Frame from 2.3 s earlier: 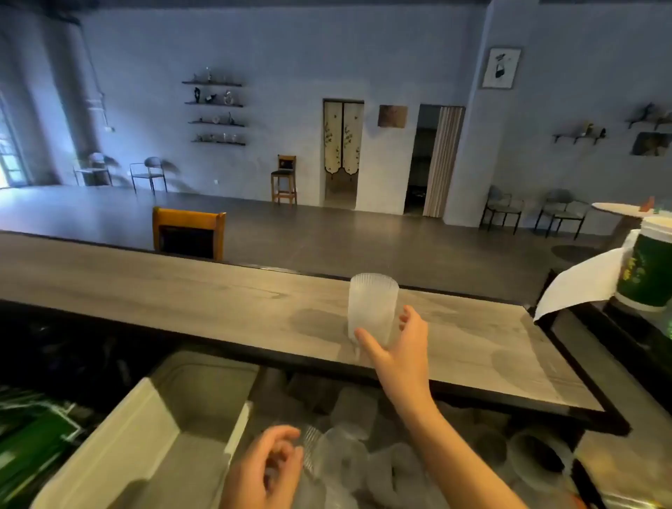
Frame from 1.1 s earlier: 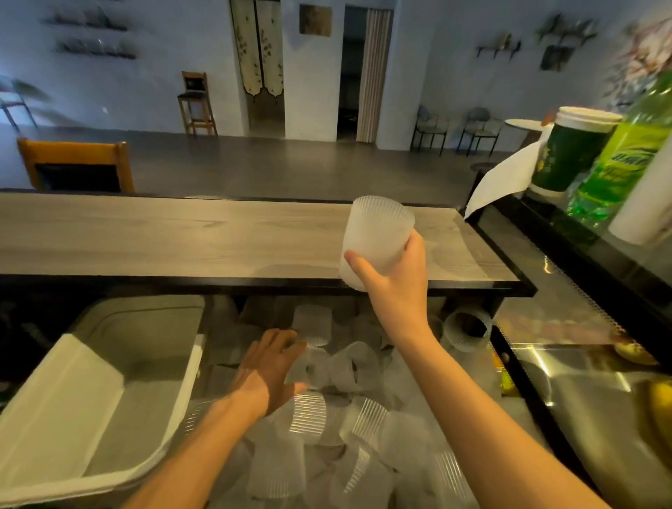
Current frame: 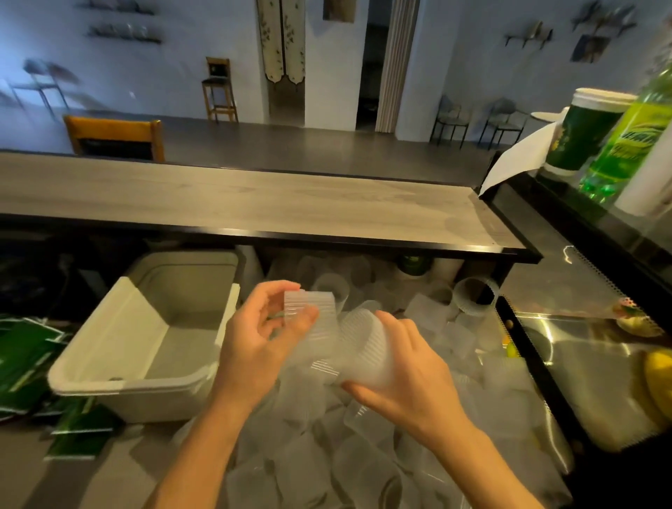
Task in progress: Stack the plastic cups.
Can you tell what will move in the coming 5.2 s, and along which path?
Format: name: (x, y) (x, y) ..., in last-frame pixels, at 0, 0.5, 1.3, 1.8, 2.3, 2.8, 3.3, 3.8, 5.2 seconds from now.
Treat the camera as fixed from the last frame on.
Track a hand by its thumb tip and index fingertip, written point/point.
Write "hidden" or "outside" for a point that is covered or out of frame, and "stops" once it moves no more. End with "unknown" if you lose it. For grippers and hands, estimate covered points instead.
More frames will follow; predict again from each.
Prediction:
stack of translucent ribbed plastic cups: (364, 349) (351, 379) (385, 399) (353, 422) (331, 426) (326, 430) (323, 437) (313, 463) outside
translucent ribbed plastic cup: (311, 321) (338, 372) hidden hidden hidden hidden hidden hidden hidden
translucent ribbed plastic cup: (301, 467) (301, 467) (310, 465) (279, 388) (315, 411) hidden hidden hidden hidden
translucent ribbed plastic cup: hidden (199, 447) (199, 447) (199, 447) (199, 447) (199, 447) (202, 442) (219, 462) hidden
left hand: (319, 308)/(303, 290) (329, 354)/(337, 311) (328, 496)/(307, 427) (266, 406)/(259, 368) (304, 444)/(291, 390) (219, 426)/(156, 419) (217, 430)/(178, 413) (210, 444)/(190, 411) outside
right hand: (340, 388)/(367, 315) (332, 420)/(349, 349) (365, 441)/(391, 362) (338, 466)/(358, 387) (303, 473)/(338, 389) (304, 479)/(335, 396) (300, 485)/(335, 398) outside/(322, 418) outside

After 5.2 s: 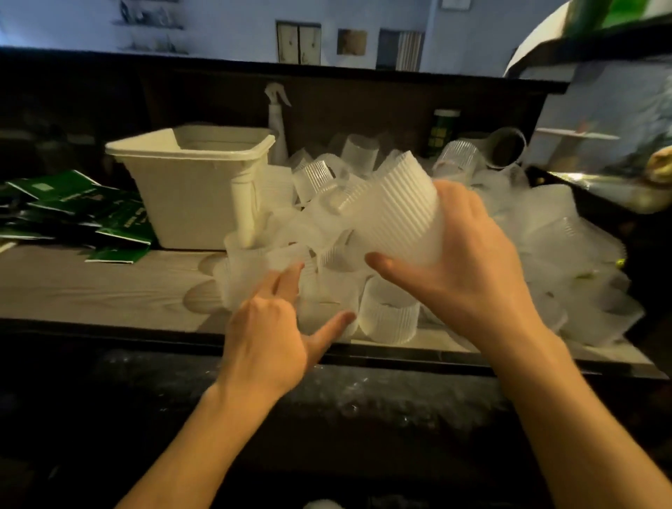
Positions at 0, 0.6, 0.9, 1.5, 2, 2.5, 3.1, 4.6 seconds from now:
stack of translucent ribbed plastic cups: (402, 213) (442, 310) (434, 335) (395, 369) (478, 370) (494, 390) (456, 375) (509, 375)
translucent ribbed plastic cup: (326, 306) (312, 295) (314, 300) (371, 345) hidden hidden hidden hidden
translucent ribbed plastic cup: (388, 311) (388, 311) (388, 311) (387, 308) (386, 306) (365, 305) (409, 332) hidden
translucent ribbed plastic cup: hidden hidden hidden (437, 270) (437, 270) (437, 270) (437, 270) (429, 306)
left hand: (355, 309)/(303, 256) (319, 298)/(294, 265) (323, 304)/(305, 266) (386, 318)/(399, 266) (418, 319)/(367, 284) (383, 310)/(357, 264) (442, 314)/(442, 261) (441, 291)/(430, 243)
right hand: (368, 257)/(420, 196) (405, 347)/(465, 276) (404, 384)/(451, 300) (370, 429)/(399, 325) (443, 412)/(493, 336) (462, 427)/(499, 338) (434, 427)/(459, 335) (479, 415)/(516, 335)

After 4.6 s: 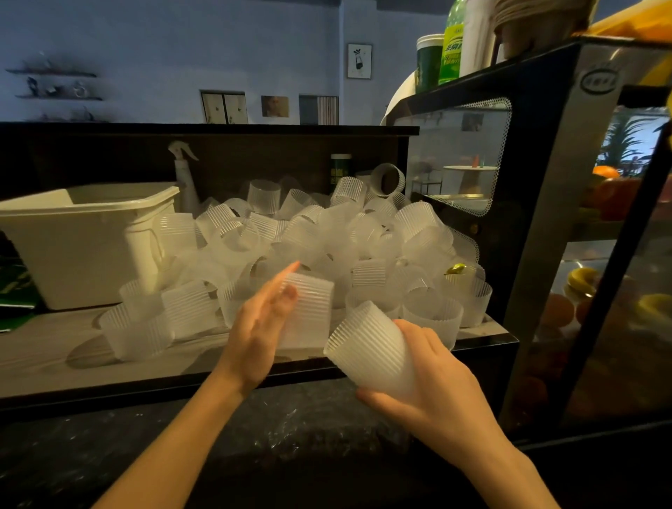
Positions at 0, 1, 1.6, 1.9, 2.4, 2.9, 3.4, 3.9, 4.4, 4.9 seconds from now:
stack of translucent ribbed plastic cups: (376, 357) (491, 415) (508, 405) (475, 393) (446, 372) (433, 343) (417, 328) (397, 333) (407, 343) (440, 339)
translucent ribbed plastic cup: (433, 317) (433, 317) (419, 320) (402, 323) (418, 327) hidden hidden hidden hidden hidden
translucent ribbed plastic cup: hidden (308, 292) (308, 292) (308, 292) (308, 292) (308, 292) (315, 277) (350, 277) (392, 303) hidden
translucent ribbed plastic cup: hidden hidden hidden hidden hidden hidden hidden hidden (352, 270) (354, 296)
left hand: (293, 289)/(302, 257) (429, 331)/(407, 317) (447, 330)/(417, 303) (419, 321)/(400, 306) (411, 330)/(398, 297) (297, 318)/(301, 258) (316, 312)/(305, 255) (345, 283)/(338, 253) (368, 295)/(379, 280) (385, 304)/(337, 279)
right hand: (353, 398)/(381, 323) (453, 456)/(493, 373) (480, 438)/(514, 364) (449, 425)/(478, 351) (416, 402)/(445, 334) (413, 373)/(439, 314) (399, 357)/(421, 305) (379, 370)/(400, 307) (386, 376)/(410, 316) (423, 371)/(448, 318)

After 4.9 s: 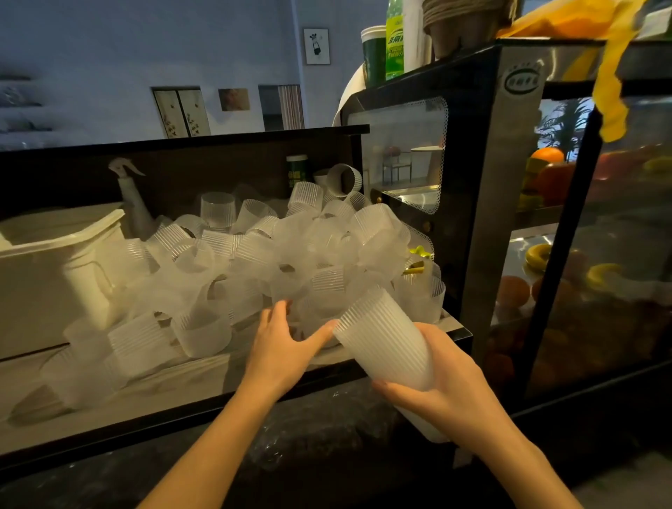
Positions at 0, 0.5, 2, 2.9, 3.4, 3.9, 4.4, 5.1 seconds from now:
stack of translucent ribbed plastic cups: (391, 352) (377, 358) (262, 363) (233, 384) (230, 377) (239, 368) (221, 376) (247, 363)
translucent ribbed plastic cup: (310, 313) (293, 309) hidden hidden hidden hidden hidden hidden
translucent ribbed plastic cup: (82, 377) (82, 377) (91, 362) hidden hidden hidden hidden hidden
translucent ribbed plastic cup: (141, 344) (141, 344) (141, 344) (96, 349) (197, 329) hidden hidden hidden
translucent ribbed plastic cup: hidden hidden hidden hidden (119, 363) (127, 345) (123, 324) (206, 315)
left hand: (338, 321)/(294, 295) (295, 302)/(290, 296) (123, 368)/(43, 336) (49, 369)/(84, 320) (128, 357)/(139, 314) (152, 342)/(113, 311) (108, 328)/(113, 288) (140, 326)/(166, 290)
right hand: (374, 388)/(399, 328) (358, 391)/(388, 336) (232, 381)/(267, 335) (210, 431)/(241, 357) (208, 422)/(235, 348) (214, 384)/(246, 340) (198, 418)/(229, 343) (222, 397)/(256, 327)

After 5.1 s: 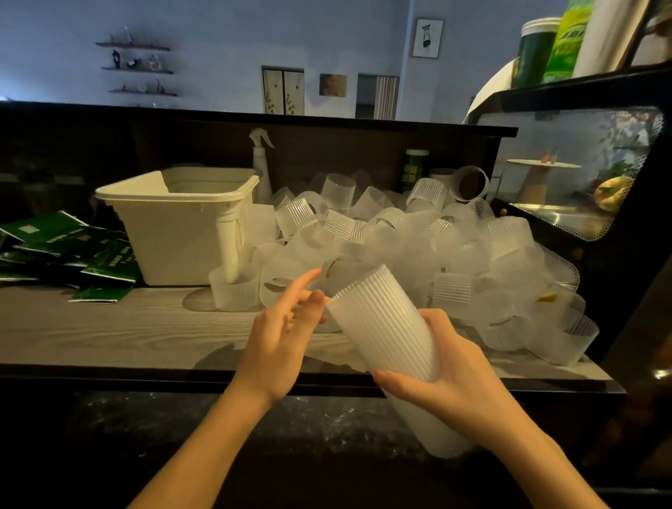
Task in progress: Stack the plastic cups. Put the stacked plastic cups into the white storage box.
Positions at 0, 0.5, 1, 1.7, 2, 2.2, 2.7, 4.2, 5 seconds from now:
stack of translucent ribbed plastic cups: (397, 355) (474, 347) (482, 345) (460, 342) (450, 345) (448, 337) (495, 351) (389, 302) (202, 112)
translucent ribbed plastic cup: hidden hidden (387, 232) (387, 264) (399, 289) (401, 279) hidden hidden hidden
translucent ribbed plastic cup: hidden hidden hidden hidden hidden hidden (427, 258) (359, 242) hidden
left hand: (321, 294)/(322, 262) (386, 263)/(395, 202) (383, 260)/(389, 217) (400, 236)/(404, 220) (413, 251)/(426, 244) (410, 236)/(428, 242) (433, 261)/(423, 219) (328, 238)/(341, 219) (165, 87)/(170, 69)
right hand: (374, 381)/(405, 321) (448, 355)/(480, 312) (460, 353)/(489, 315) (442, 367)/(465, 309) (438, 387)/(455, 314) (444, 386)/(460, 310) (479, 382)/(501, 318) (371, 324)/(394, 279) (207, 153)/(231, 101)

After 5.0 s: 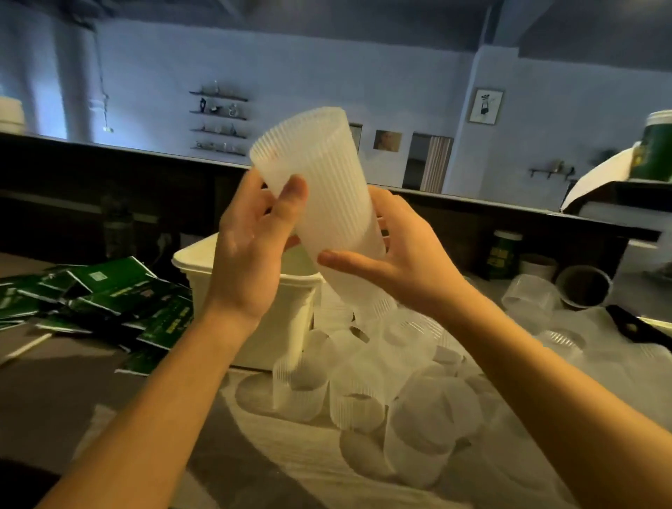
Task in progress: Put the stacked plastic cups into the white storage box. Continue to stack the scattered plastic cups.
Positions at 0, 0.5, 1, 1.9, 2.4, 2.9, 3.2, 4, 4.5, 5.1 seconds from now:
stack of translucent ribbed plastic cups: (328, 210) (277, 225) (264, 244) (267, 248) stops
translucent ribbed plastic cup: hidden hidden hidden hidden hidden (392, 355) (392, 355) (379, 357) (420, 393) (435, 401)
translucent ribbed plastic cup: hidden hidden hidden hidden (426, 319) (426, 319) (430, 319) (443, 316) (445, 371) (434, 393)
left hand: (294, 181)/(300, 158) (285, 211)/(263, 188) (274, 229)/(255, 219) (281, 213)/(266, 214) (372, 255)/(362, 256) (410, 377)/(363, 331) (403, 379)/(369, 334) (405, 371)/(361, 326) (440, 400)/(396, 350) (487, 440)/(445, 334)
right hand: (320, 254)/(347, 188) (275, 252)/(283, 224) (260, 246)/(268, 240) (294, 222)/(303, 219) (387, 245)/(394, 242) (449, 364)/(432, 295) (431, 343)/(390, 298) (444, 357)/(469, 290) (425, 404)/(457, 346) (423, 414)/(447, 355)

